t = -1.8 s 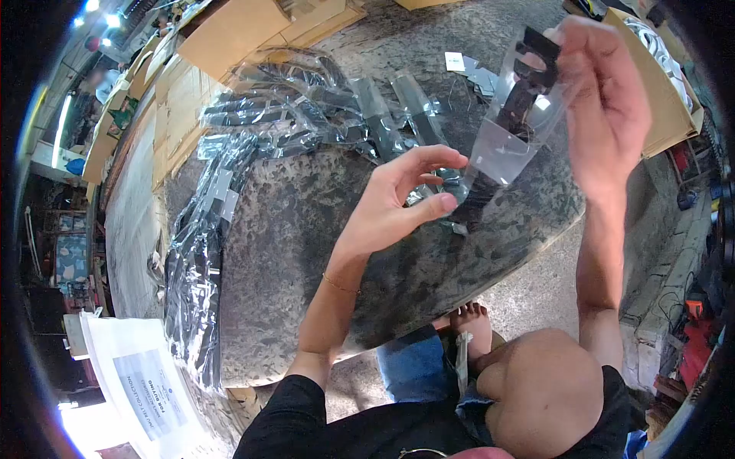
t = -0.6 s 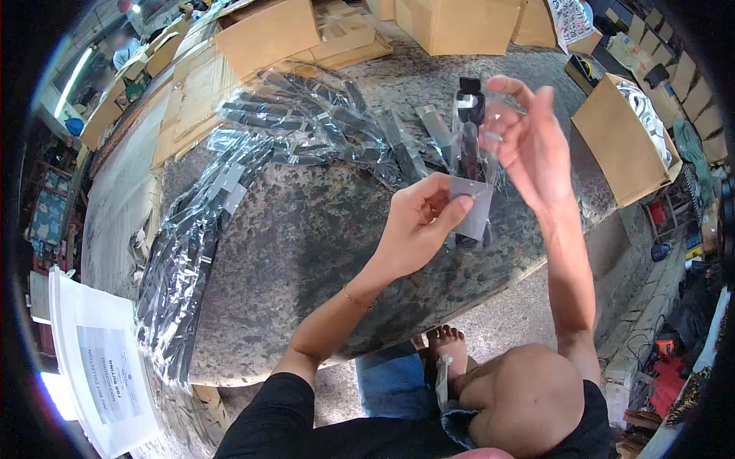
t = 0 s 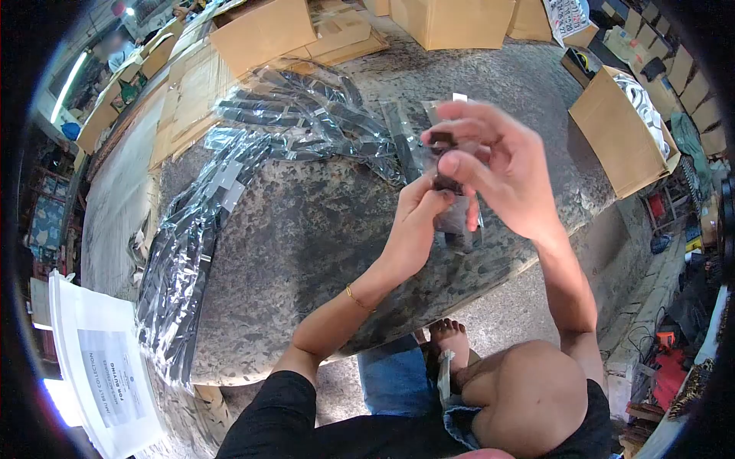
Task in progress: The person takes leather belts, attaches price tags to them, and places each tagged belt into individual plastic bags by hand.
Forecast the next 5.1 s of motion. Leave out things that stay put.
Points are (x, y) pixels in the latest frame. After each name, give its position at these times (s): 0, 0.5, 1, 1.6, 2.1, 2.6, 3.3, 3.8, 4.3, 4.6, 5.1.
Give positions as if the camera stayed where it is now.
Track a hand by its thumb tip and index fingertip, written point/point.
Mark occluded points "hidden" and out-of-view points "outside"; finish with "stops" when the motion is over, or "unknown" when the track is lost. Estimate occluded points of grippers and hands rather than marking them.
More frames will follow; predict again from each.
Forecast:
black belt in clear plastic sleeve: (450, 189) (450, 187) (462, 171) (454, 192) (471, 178) (494, 166) (436, 147) (323, 216) (201, 215) stops
left hand: (451, 189)/(471, 189) (465, 208)/(477, 190) (481, 199)/(484, 197) (471, 186)/(476, 205) (477, 197)/(482, 211) (495, 239)/(501, 211) (500, 314)/(500, 295) (272, 359)/(254, 325) (238, 309)/(207, 277) (417, 260)/(412, 229) (411, 148)/(415, 125)
right hand: (455, 137)/(452, 120) (484, 164)/(469, 144) (491, 112)/(470, 110) (483, 142)/(455, 132) (492, 109)/(478, 123) (510, 119)/(497, 140) unknown

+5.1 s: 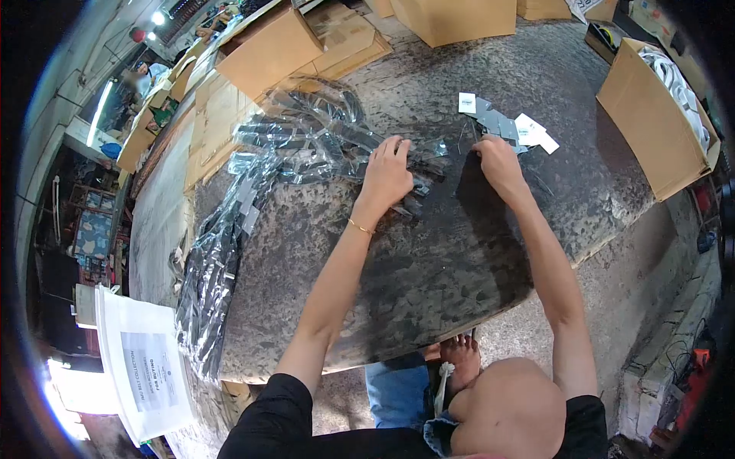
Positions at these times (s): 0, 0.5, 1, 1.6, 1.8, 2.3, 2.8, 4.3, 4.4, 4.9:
black leather belt with hanger: (396, 161) (384, 156) (393, 232) (431, 218) (435, 211) (455, 203) (429, 193) (424, 210) (423, 206) (418, 207)
grey and white price tag: (466, 103) (464, 117) (471, 156) (480, 236) (506, 207) (482, 224) (461, 239) (448, 221) (459, 211) (459, 198)
clear plastic belt sleeve: (393, 158) (376, 154) (395, 224) (395, 194) (372, 173) stops
left hand: (404, 165)/(405, 140) (374, 161)/(379, 154) (394, 215)/(383, 183) (438, 239)/(444, 221) (417, 237)/(419, 211) (447, 213)/(453, 219) (426, 198)/(437, 205) (424, 210)/(434, 200) (422, 203)/(433, 196) (434, 213)/(431, 196)
right hand: (485, 151)/(477, 147) (472, 146)/(472, 140) (446, 191)/(440, 191) (459, 186)/(461, 182) (485, 172)/(486, 167) (507, 162)/(505, 159) (463, 218)/(455, 203) (518, 170)/(510, 167) (536, 167)/(526, 164) (482, 195)/(475, 184)

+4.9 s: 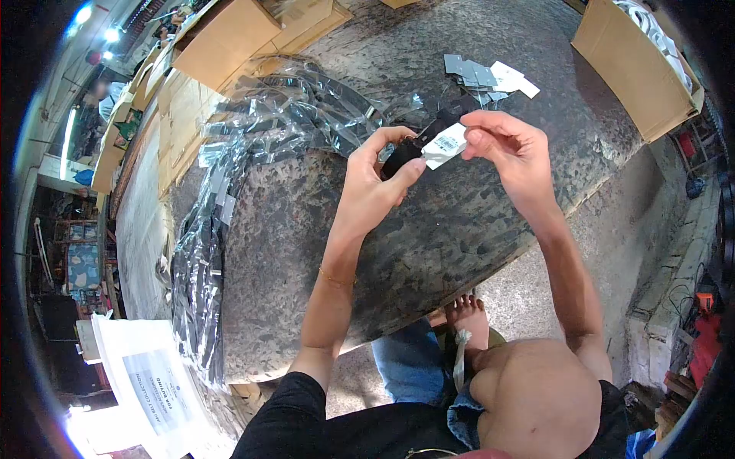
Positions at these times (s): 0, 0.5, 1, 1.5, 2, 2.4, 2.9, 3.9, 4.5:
black leather belt with hanger: (402, 157) (400, 163) (399, 167) (397, 163) (396, 165) (395, 167) (393, 173) (398, 158) (421, 148)
grey and white price tag: (444, 146) (447, 186) (440, 168) (440, 183) (444, 185) (445, 189) (440, 195) (439, 178) (451, 128)
left hand: (420, 161)/(414, 144) (420, 176)/(419, 142) (418, 181)/(416, 147) (418, 170)/(413, 142) (420, 174)/(417, 144) (421, 175)/(415, 145) (420, 181)/(419, 152) (421, 172)/(410, 132) (433, 192)/(412, 118)
right hand: (472, 134)/(462, 123) (491, 121)/(482, 111) (449, 172)/(444, 163) (448, 168)/(438, 153) (452, 174)/(434, 128) (457, 176)/(434, 133) (447, 196)/(417, 158) (453, 172)/(447, 135) (476, 118)/(465, 97)

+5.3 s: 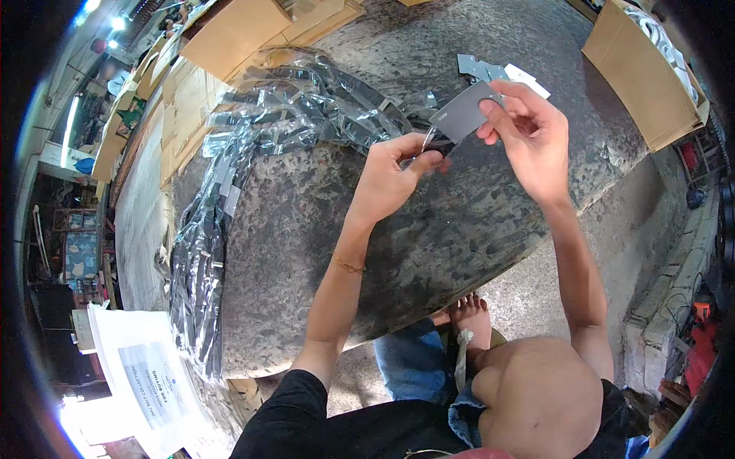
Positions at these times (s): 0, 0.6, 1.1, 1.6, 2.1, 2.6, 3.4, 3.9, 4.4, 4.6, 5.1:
black leather belt with hanger: (442, 142) (439, 155) (439, 161) (428, 166) (427, 164) (430, 170) (433, 168) (433, 167) (426, 176) (428, 176) (432, 176)
grey and white price tag: (464, 112) (456, 126) (456, 136) (436, 149) (442, 140) (439, 143) (449, 130) (447, 130) (437, 137) (435, 133) (441, 140)
clear plastic belt sleeve: (425, 143) (430, 149) (432, 156) (425, 166) (428, 163) (428, 170) (438, 156) (437, 157) (428, 164) (428, 165) (435, 165)
left hand: (435, 157)/(442, 154) (434, 150)/(446, 146) (440, 156)/(448, 155) (437, 158)/(444, 154) (423, 172)/(424, 153) (432, 167)/(430, 157) (429, 156)/(424, 155) (421, 157)/(416, 158) (417, 175)/(404, 174) (419, 173)/(410, 173) (427, 165)/(420, 168)
right hand: (486, 107)/(485, 89) (474, 118)/(469, 102) (471, 132)/(479, 116) (458, 150)/(459, 139) (470, 136)/(468, 122) (448, 150)/(450, 126) (469, 122)/(472, 101) (464, 123)/(466, 103) (457, 124)/(455, 107) (451, 123)/(450, 101) (452, 133)/(456, 107)

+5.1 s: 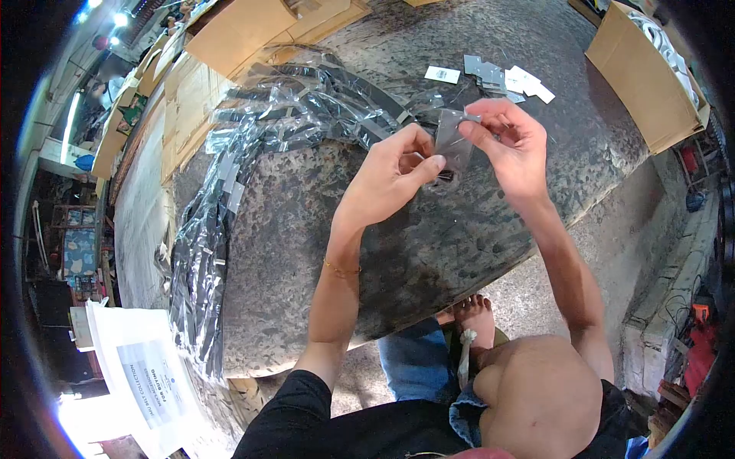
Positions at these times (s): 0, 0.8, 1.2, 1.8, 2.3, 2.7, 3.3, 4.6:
black leather belt with hanger: (444, 173) (451, 172) (451, 174) (451, 173) (438, 146) (451, 141) (437, 156) (439, 166)
grey and white price tag: (455, 138) (459, 152) (459, 156) (460, 158) (471, 113) (496, 92) (470, 118) (463, 117)
clear plastic belt sleeve: (448, 163) (457, 163) (456, 166) (456, 169) (455, 131) (467, 125) (453, 140) (448, 150)
left hand: (440, 163)/(432, 166) (456, 158)/(462, 156) (457, 156)/(467, 155) (464, 152)/(467, 157) (455, 161)/(439, 147) (419, 171)/(400, 185) (456, 153)/(452, 156) (441, 151)/(445, 148)
right hand: (466, 132)/(469, 106) (480, 145)/(480, 134) (476, 151)/(478, 142) (464, 165)/(469, 155) (495, 103)/(501, 101) (527, 74)/(529, 68) (500, 97)/(507, 96) (491, 107)/(494, 97)

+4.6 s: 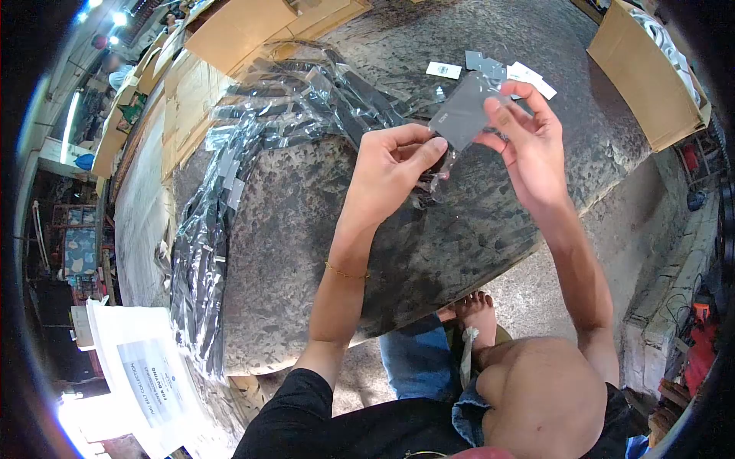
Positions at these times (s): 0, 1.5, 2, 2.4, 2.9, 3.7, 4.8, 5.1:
black leather belt with hanger: (441, 161) (456, 152) (462, 155) (460, 158) (469, 159) (465, 176) (473, 179) (473, 174)
grey and white price tag: (465, 111) (483, 113) (486, 115) (484, 115) (497, 112) (491, 133) (499, 135) (500, 130)
clear plastic belt sleeve: (450, 145) (466, 143) (469, 144) (470, 144) (478, 145) (475, 162) (485, 162) (484, 158)
left hand: (444, 145)/(447, 142) (448, 144)/(455, 151) (451, 144)/(449, 150) (448, 145)/(442, 153) (443, 144)/(444, 150) (463, 162)/(462, 158) (466, 159)/(463, 157) (463, 157)/(459, 149)
right hand: (494, 100)/(497, 91) (509, 97)/(509, 94) (508, 101)/(506, 84) (509, 101)/(504, 85) (516, 102)/(512, 84) (511, 112)/(505, 108) (515, 109)/(508, 107) (519, 116)/(513, 103)

